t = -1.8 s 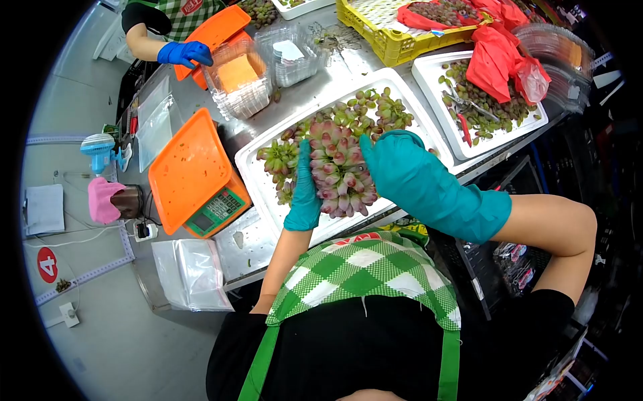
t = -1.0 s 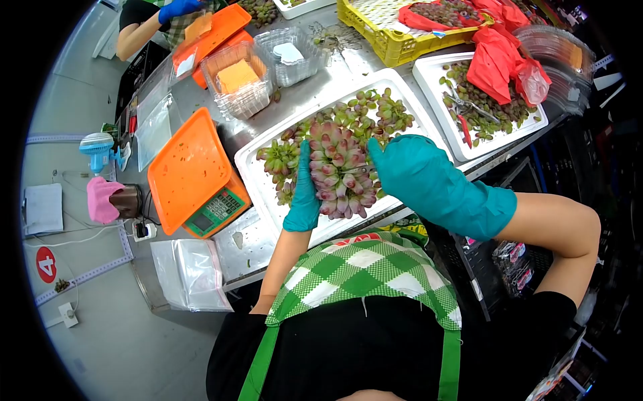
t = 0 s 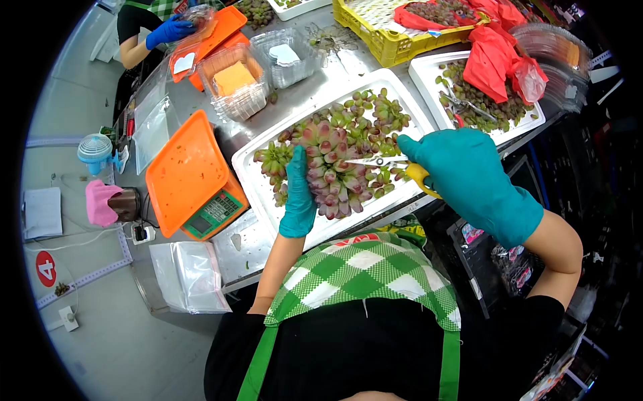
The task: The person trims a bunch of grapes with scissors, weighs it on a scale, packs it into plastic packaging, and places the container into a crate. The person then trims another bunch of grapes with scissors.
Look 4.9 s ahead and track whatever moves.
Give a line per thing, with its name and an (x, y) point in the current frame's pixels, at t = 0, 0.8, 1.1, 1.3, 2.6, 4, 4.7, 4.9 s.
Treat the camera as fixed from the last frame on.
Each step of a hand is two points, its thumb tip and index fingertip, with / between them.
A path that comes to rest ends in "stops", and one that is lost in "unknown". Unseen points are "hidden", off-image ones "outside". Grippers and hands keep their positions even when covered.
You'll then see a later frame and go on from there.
bunch of purple grapes: (334, 168) (346, 176) (346, 175) (348, 177) (348, 177) (311, 144) (315, 155) (316, 156)
yellow-handled scissors: (390, 163) hidden hidden hidden (373, 155) (334, 161) (342, 154) (359, 153)
left hand: (297, 152)/(313, 142) (315, 152)/(327, 148) (315, 153)/(330, 148) (314, 154)/(329, 146) (310, 152)/(334, 145) (279, 144)/(298, 127) (276, 151)/(297, 136) (278, 154)/(296, 137)
right hand: (428, 165)/(427, 157) (412, 159)/(412, 158) (405, 170)/(404, 165) (410, 176)/(405, 167) (397, 165)/(392, 146) (330, 183)/(339, 120) (367, 171)/(351, 131) (400, 148)/(364, 124)

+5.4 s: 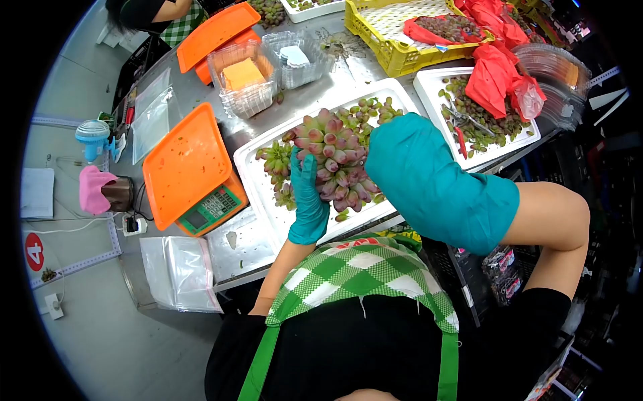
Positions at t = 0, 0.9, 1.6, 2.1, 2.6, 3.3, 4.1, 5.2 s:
left hand: (300, 157)/(311, 141) (305, 160)/(315, 145) (304, 160)/(321, 142) (303, 160)/(323, 143) (301, 152)/(324, 138) (307, 161)/(328, 152) (306, 157)/(340, 146) (314, 160)/(330, 156)
right hand: (411, 176)/(412, 166) (414, 185)/(407, 178) (415, 175)/(409, 166) (407, 187)/(406, 176) (405, 168)/(402, 159) (392, 167)/(371, 138) (396, 186)/(382, 155) (397, 180)/(394, 154)

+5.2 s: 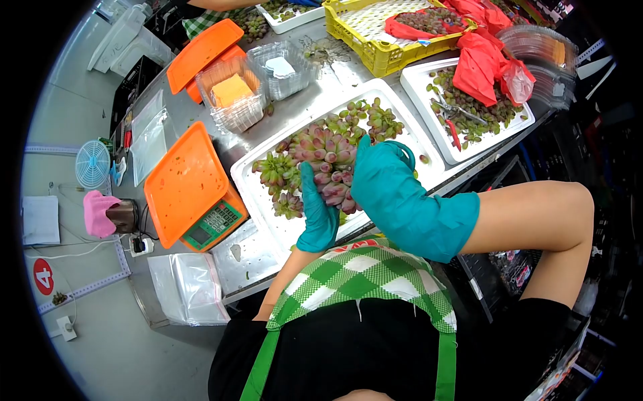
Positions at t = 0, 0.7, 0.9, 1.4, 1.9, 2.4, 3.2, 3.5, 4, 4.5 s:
bunch of purple grapes: (328, 165) (325, 166) (325, 166) (332, 167) (334, 169) (335, 169) (351, 184) (354, 185) (357, 187) (351, 181)
yellow-handled scissors: hidden (349, 172) (353, 169) (363, 170) (369, 168) (368, 161) hidden hidden (393, 172) (395, 168)
left hand: (303, 168)/(319, 162) (293, 169)/(315, 154) (294, 170)/(314, 154) (299, 169)/(316, 154) (305, 170)/(314, 154) (299, 164)/(322, 151) (312, 166)/(341, 153) (327, 163)/(341, 155) (333, 162)/(345, 158) (324, 160)/(342, 151)
right hand: (384, 179)/(378, 154) (387, 199)/(385, 186) (404, 193)/(399, 178) (412, 187)/(410, 179) (413, 179)/(412, 173) (408, 177)/(403, 164) (420, 171)/(417, 167) (422, 176)/(427, 171) (415, 171)/(416, 166) (419, 176)/(411, 158)

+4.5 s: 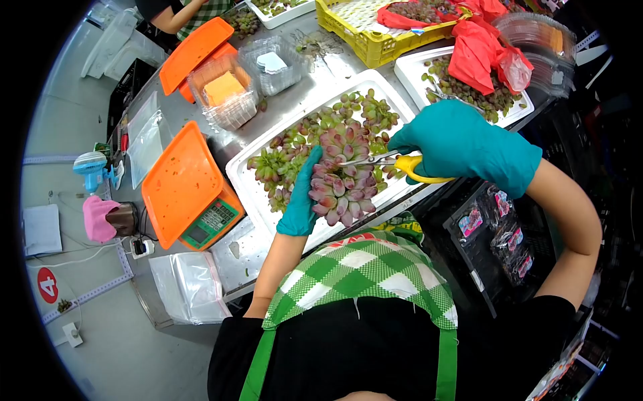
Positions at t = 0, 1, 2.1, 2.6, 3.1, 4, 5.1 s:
bunch of purple grapes: (344, 174) (313, 168) (299, 171) (302, 161) (333, 155) (327, 175) (336, 181)
yellow-handled scissors: (387, 160) (341, 137) (339, 161) (353, 152) (381, 141) (362, 154) (352, 168)
left hand: (314, 154)/(333, 145) (273, 163)/(306, 146) (263, 157)/(297, 137) (267, 146)/(290, 123) (292, 135)/(326, 124) (293, 148)/(321, 140) (307, 151)/(331, 146)
right hand: (412, 168)/(403, 149) (335, 143)/(325, 137) (328, 183)/(334, 141) (333, 174)/(345, 131) (365, 155)/(370, 128) (391, 140)/(373, 127) (384, 177)/(384, 172)

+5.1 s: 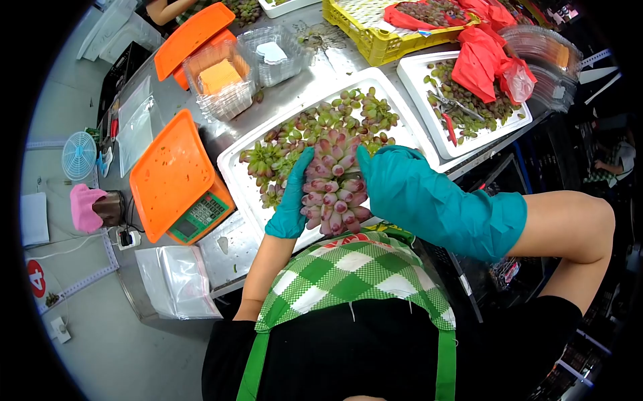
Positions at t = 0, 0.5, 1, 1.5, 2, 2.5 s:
yellow-handled scissors: (357, 172) (366, 176) (365, 170) (360, 170) (365, 168) (371, 171)
right hand: (389, 184)/(390, 179) (399, 171)/(380, 150) (405, 169)/(382, 143) (398, 166)/(376, 142) (402, 167)/(382, 148) (414, 163)/(413, 160)

